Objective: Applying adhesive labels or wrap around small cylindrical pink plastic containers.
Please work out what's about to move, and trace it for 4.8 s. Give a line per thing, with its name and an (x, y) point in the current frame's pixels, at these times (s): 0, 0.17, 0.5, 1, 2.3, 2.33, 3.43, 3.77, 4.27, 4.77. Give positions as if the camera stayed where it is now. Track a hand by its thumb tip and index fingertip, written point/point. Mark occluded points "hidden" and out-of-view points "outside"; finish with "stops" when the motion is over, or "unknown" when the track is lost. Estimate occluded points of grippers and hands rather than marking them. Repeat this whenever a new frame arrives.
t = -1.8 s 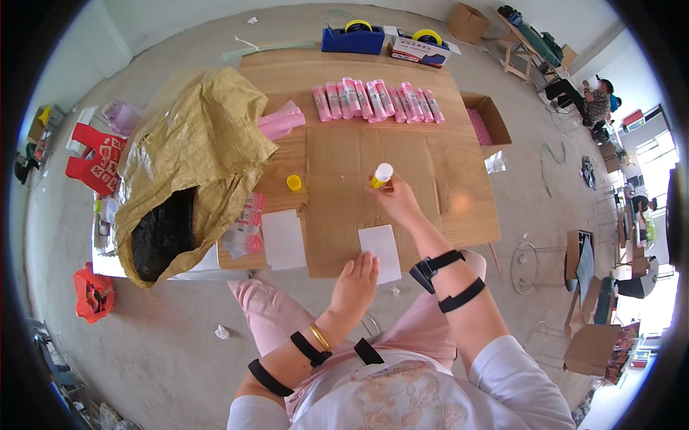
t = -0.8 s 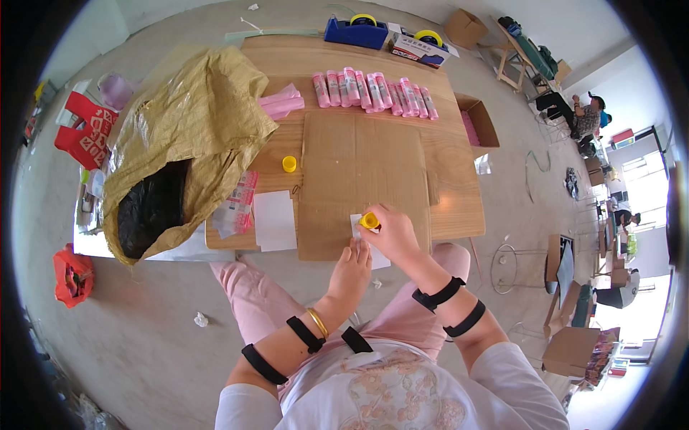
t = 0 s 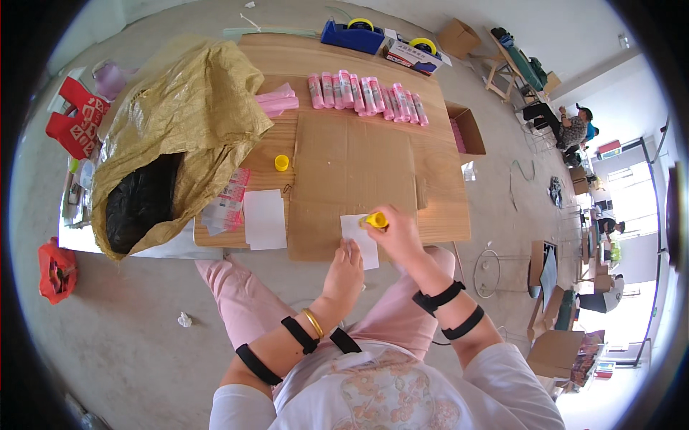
yellow glue stick: (375, 220) (369, 222) (372, 221) (364, 227) (359, 205) (360, 205) (386, 208) (380, 213) (364, 216) (371, 224)
right hand: (368, 226)/(376, 216) (363, 227)/(370, 218) (370, 224)/(379, 216) (360, 230)/(367, 221) (351, 214)/(360, 205) (351, 213)/(360, 205) (372, 212)/(381, 203) (369, 216)/(378, 207) (358, 222)/(367, 211) (364, 228)/(372, 219)

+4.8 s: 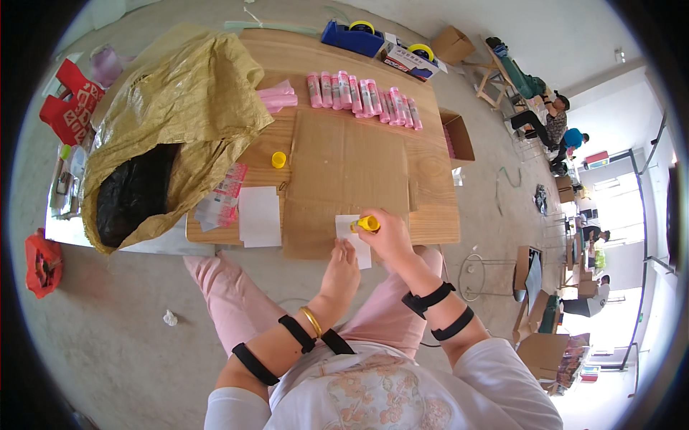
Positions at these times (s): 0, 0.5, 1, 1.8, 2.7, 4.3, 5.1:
yellow glue stick: (365, 224) (380, 218) (373, 217) (411, 202) (397, 196) (379, 183) (379, 183)
left hand: (348, 269)/(348, 247) (346, 271)/(346, 249) (345, 272)/(346, 250) (346, 269)/(346, 244) (340, 199)/(338, 190) (326, 239)/(329, 226) (333, 246)/(334, 233)
right hand: (358, 227)/(365, 218) (370, 222)/(378, 213) (368, 219)/(375, 212) (425, 202)/(416, 203) (385, 202)/(394, 194) (424, 254)/(404, 261) (426, 255)/(406, 262)

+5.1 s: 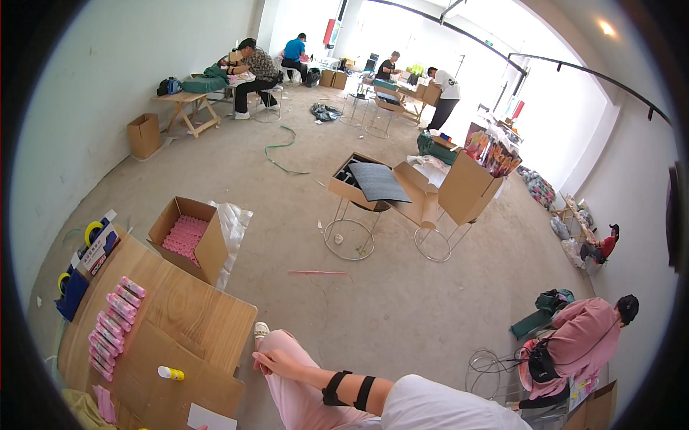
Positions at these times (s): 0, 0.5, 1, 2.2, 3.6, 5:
left hand: outside/(205, 428) outside/(205, 429) outside/(207, 429) outside/(208, 429) outside outside
right hand: (254, 353)/(259, 369) (254, 353)/(258, 369) (255, 353)/(259, 369) (254, 354)/(259, 369) (255, 354)/(260, 370) (157, 318)/(163, 317)

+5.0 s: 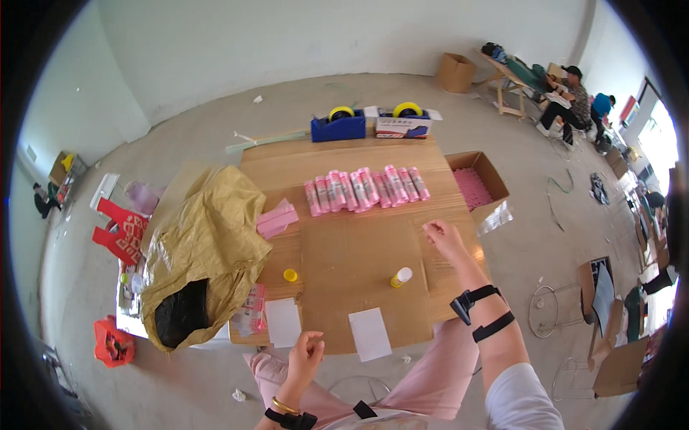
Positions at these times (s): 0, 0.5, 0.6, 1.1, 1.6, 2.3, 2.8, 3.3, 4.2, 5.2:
pink plastic roll: (280, 223) (280, 223) (281, 220) (288, 210) (360, 342) (403, 387) (416, 383) (412, 382) (392, 379) (383, 360)
left hand: (322, 343)/(319, 337) (286, 239)/(285, 231) (276, 223)/(276, 216) (293, 223)/(288, 218) (363, 345)/(370, 320) (400, 400)/(394, 382) (401, 384)/(392, 378) (390, 376)/(390, 381) (369, 372)/(374, 376) (360, 359)/(355, 356)
right hand: (424, 227)/(425, 231) (430, 251)/(428, 252) (430, 269)/(427, 270) (446, 310)/(441, 310) (394, 322)/(384, 326) (427, 372)/(428, 372) (451, 369)/(446, 372) (448, 366)/(443, 373) (426, 360)/(419, 368) (406, 343)/(401, 350)

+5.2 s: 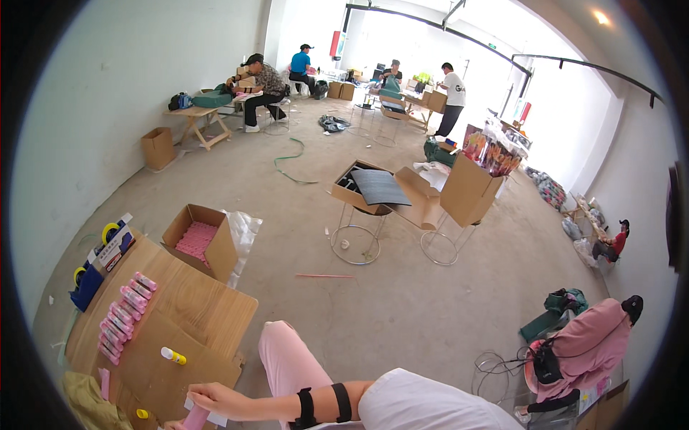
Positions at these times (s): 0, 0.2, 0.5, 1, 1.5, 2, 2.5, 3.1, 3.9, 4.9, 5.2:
white-backed paper label: (207, 412) (207, 412) (207, 412) (207, 412) (207, 412) (207, 412) (207, 412) (207, 412) (181, 406) (163, 414) (162, 427)
pink plastic roll: (197, 417) (196, 417) (198, 418) (200, 422) (205, 419) (211, 417) (215, 417) (238, 369) (220, 372) (194, 423) (192, 427)
left hand: (178, 427)/(185, 428) (184, 427)/(185, 428) (184, 427)/(187, 429) (182, 429)/outside (182, 429)/outside (189, 427)/(201, 429) (191, 427)/(203, 428) (232, 424)/(237, 425) (208, 414)/(206, 414) (202, 429)/(191, 417) (200, 429)/(190, 425)
right hand: (190, 396)/(201, 402) (190, 395)/(202, 401) (195, 400)/(206, 403) (193, 404)/(206, 408) (202, 414)/(208, 418) (212, 409)/(210, 414) (216, 404)/(214, 410) (249, 355)/(245, 358) (230, 361)/(227, 362) (217, 418)/(198, 408) (214, 421)/(195, 410)

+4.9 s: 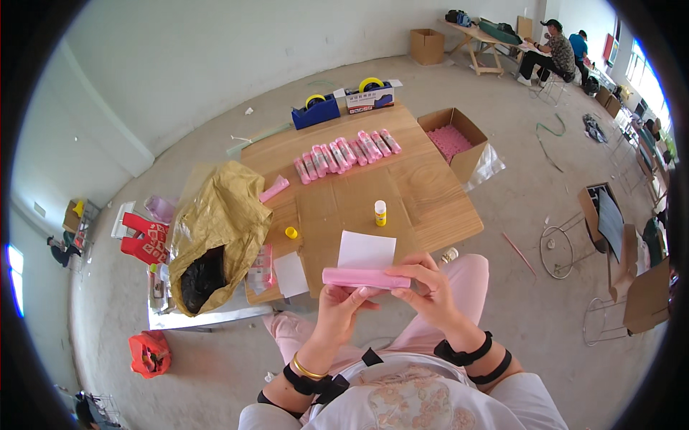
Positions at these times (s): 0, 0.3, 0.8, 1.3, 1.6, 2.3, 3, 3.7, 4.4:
white-backed paper label: (366, 254) (365, 264) (359, 272) (373, 289) (376, 308) (380, 317) (383, 321) (387, 323) (383, 328)
pink plastic roll: (366, 278) (364, 281) (358, 278) (374, 289) (374, 299) (373, 303) (374, 308) (374, 313) (379, 315)
left hand: (365, 288)/(364, 272) (368, 288)/(362, 278) (358, 281)/(354, 275) (355, 293)/(357, 281) (357, 303)/(358, 296) (357, 301)/(357, 299) (352, 305)/(356, 297) (357, 315)/(360, 309) (366, 319)/(360, 312)
right hand: (395, 291)/(392, 271) (395, 292)/(388, 271) (392, 300)/(389, 269) (392, 282)/(391, 278) (391, 295)/(393, 288) (397, 293)/(393, 290) (398, 297)/(386, 297) (405, 304)/(388, 306) (408, 313)/(392, 307)

